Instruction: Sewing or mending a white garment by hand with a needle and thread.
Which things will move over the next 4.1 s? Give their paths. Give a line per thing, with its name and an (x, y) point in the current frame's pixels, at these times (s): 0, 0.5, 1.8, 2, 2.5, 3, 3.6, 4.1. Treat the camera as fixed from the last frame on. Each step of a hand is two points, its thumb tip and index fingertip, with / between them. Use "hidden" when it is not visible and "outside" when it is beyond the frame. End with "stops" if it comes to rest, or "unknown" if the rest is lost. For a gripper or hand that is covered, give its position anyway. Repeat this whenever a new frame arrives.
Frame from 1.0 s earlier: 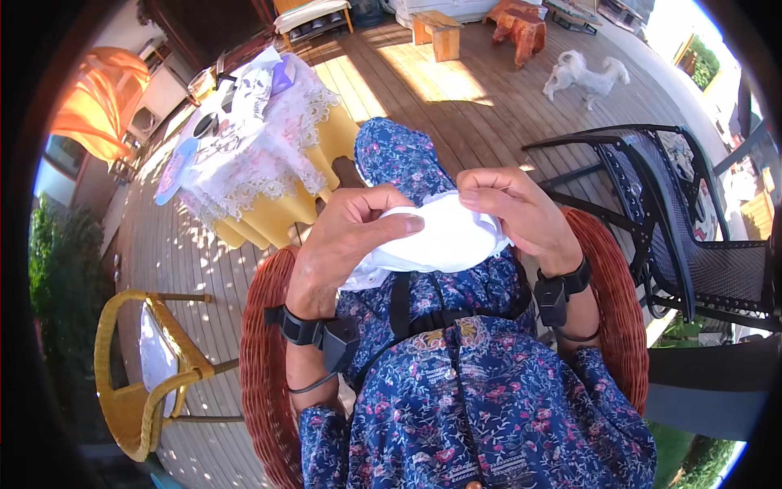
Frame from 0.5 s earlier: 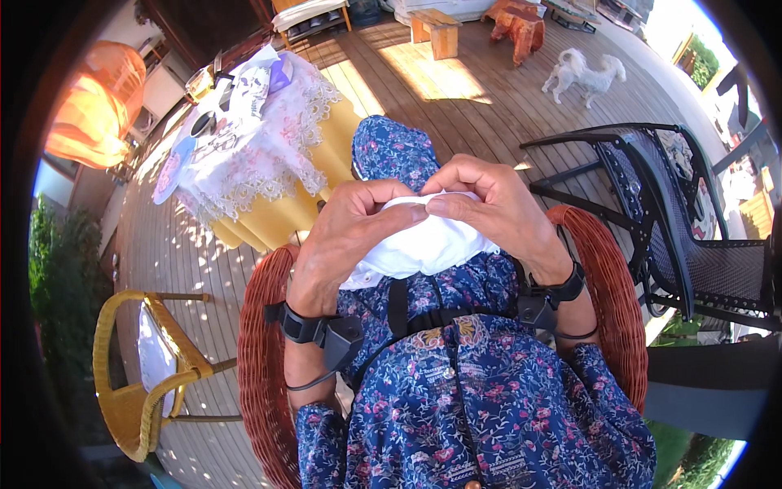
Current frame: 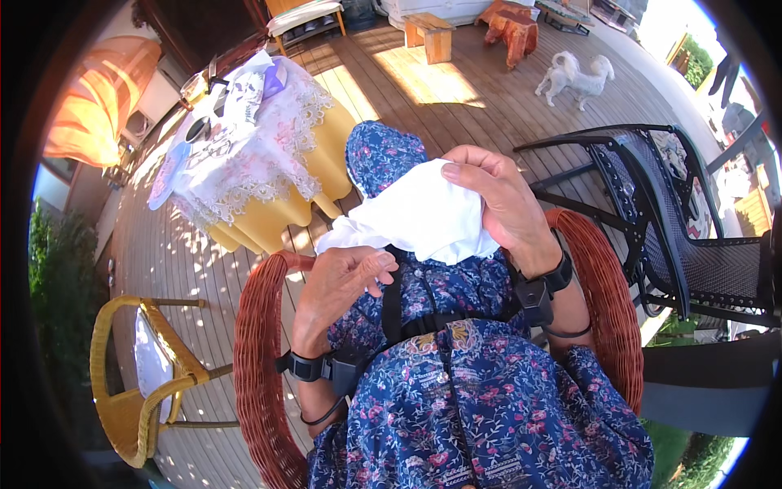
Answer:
white garment: (422, 215) (408, 219) (410, 238) stops
left hand: (386, 248)/(383, 257) (377, 234)/(374, 202) (417, 217)/(413, 202) (414, 213)/(409, 199) (409, 216)/(405, 200) (402, 219)/(397, 201) (402, 221)/(398, 201) (397, 224)/(396, 200)
right hand: (449, 172)/(439, 173) (453, 188)/(447, 184) (433, 215)/(434, 207) (432, 217)/(434, 205) (434, 221)/(437, 211) (432, 228)/(440, 218) (430, 231)/(441, 223) (428, 234)/(439, 226)

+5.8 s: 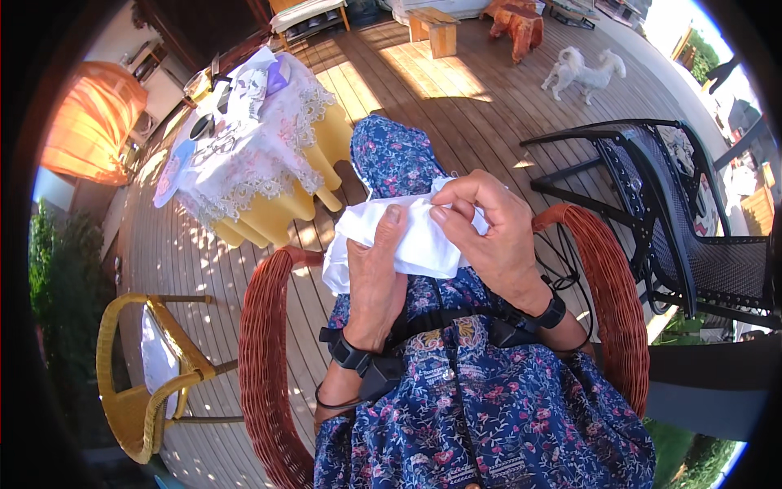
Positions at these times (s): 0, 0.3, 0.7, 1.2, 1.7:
left hand: (391, 211)/(399, 201) (380, 205)/(393, 199) (405, 231)/(403, 202) (388, 213)/(398, 189) (422, 219)/(412, 198)

